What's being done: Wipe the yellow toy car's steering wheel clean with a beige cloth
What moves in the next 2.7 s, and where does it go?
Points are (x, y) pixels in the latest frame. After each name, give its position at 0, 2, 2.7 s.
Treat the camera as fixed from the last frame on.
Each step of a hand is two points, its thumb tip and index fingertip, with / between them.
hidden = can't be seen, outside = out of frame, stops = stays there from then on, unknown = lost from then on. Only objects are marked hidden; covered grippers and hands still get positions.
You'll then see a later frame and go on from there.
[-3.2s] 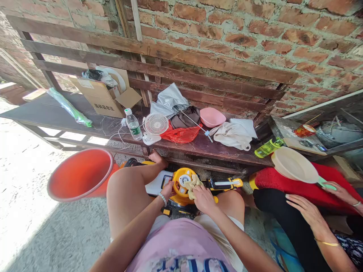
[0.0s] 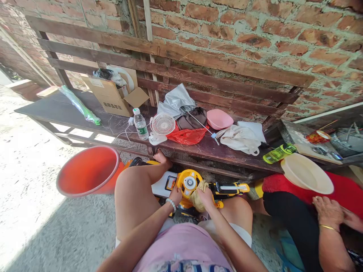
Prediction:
beige cloth: hidden (190, 179) (195, 186)

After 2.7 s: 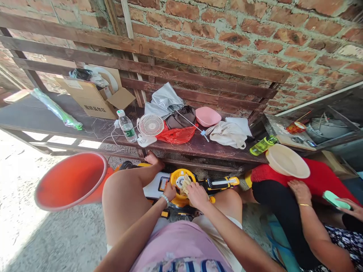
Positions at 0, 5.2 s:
beige cloth: (188, 185) (220, 192)
right hand: (190, 193)/(187, 190) (213, 183)/(213, 183)

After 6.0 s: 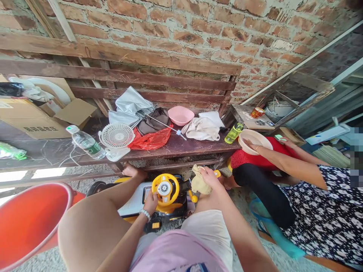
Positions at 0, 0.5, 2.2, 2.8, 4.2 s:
beige cloth: (199, 181) (210, 180) (193, 177) (176, 200) (178, 213)
right hand: (197, 171)/(196, 175) (203, 175)/(204, 173) (189, 174)/(187, 173) (176, 201)/(177, 190) (175, 199)/(174, 200)

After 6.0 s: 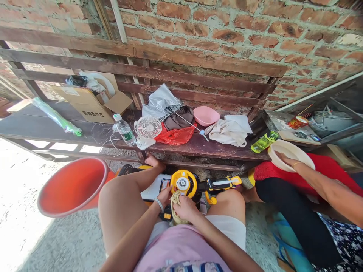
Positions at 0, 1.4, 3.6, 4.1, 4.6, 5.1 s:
beige cloth: (177, 207) (193, 197) (177, 185) (191, 187) (177, 195) (187, 188)
right hand: (176, 204)/(175, 203) (193, 191)/(196, 182) (174, 180)/(171, 180) (188, 176)/(186, 171) (177, 199)/(175, 199) (186, 187)/(183, 185)

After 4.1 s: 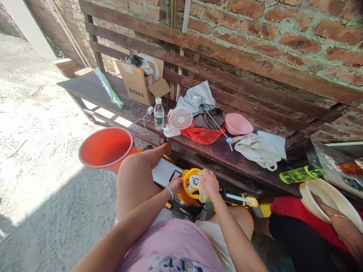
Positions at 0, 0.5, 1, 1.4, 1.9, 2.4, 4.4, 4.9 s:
beige cloth: (203, 189) (188, 190) (200, 188) (196, 184) (193, 197) (206, 200) (202, 197) (204, 179)
left hand: (183, 179)/(186, 180) (180, 177)/(185, 181) (190, 186)/(188, 184) (188, 186)/(187, 187) (188, 184)/(187, 187) (187, 183)/(187, 188) stops
right hand: (203, 177)/(202, 172) (187, 194)/(185, 194) (199, 187)/(195, 184) (195, 178)/(192, 178) (194, 196)/(193, 193) (206, 196)/(203, 191) (206, 180)/(204, 185) (193, 174)/(190, 172)

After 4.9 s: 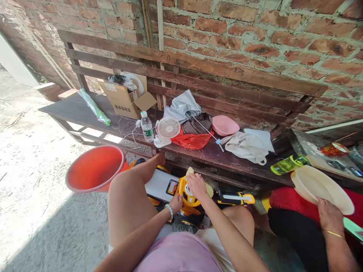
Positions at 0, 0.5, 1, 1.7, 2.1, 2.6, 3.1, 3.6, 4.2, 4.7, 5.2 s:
beige cloth: (200, 184) (201, 190) (192, 187) (198, 186) (202, 201) (203, 193) (194, 189) (196, 187) (203, 212) (200, 186) (194, 207)
right hand: (188, 180)/(185, 179) (196, 177)/(197, 177) (184, 183)/(183, 185) (197, 185)/(195, 183) (202, 187)/(204, 181) (201, 195)/(200, 186) (194, 187)/(195, 184) (195, 187)/(194, 182) (198, 195)/(198, 195) (199, 188)/(198, 182) (192, 208)/(192, 207)

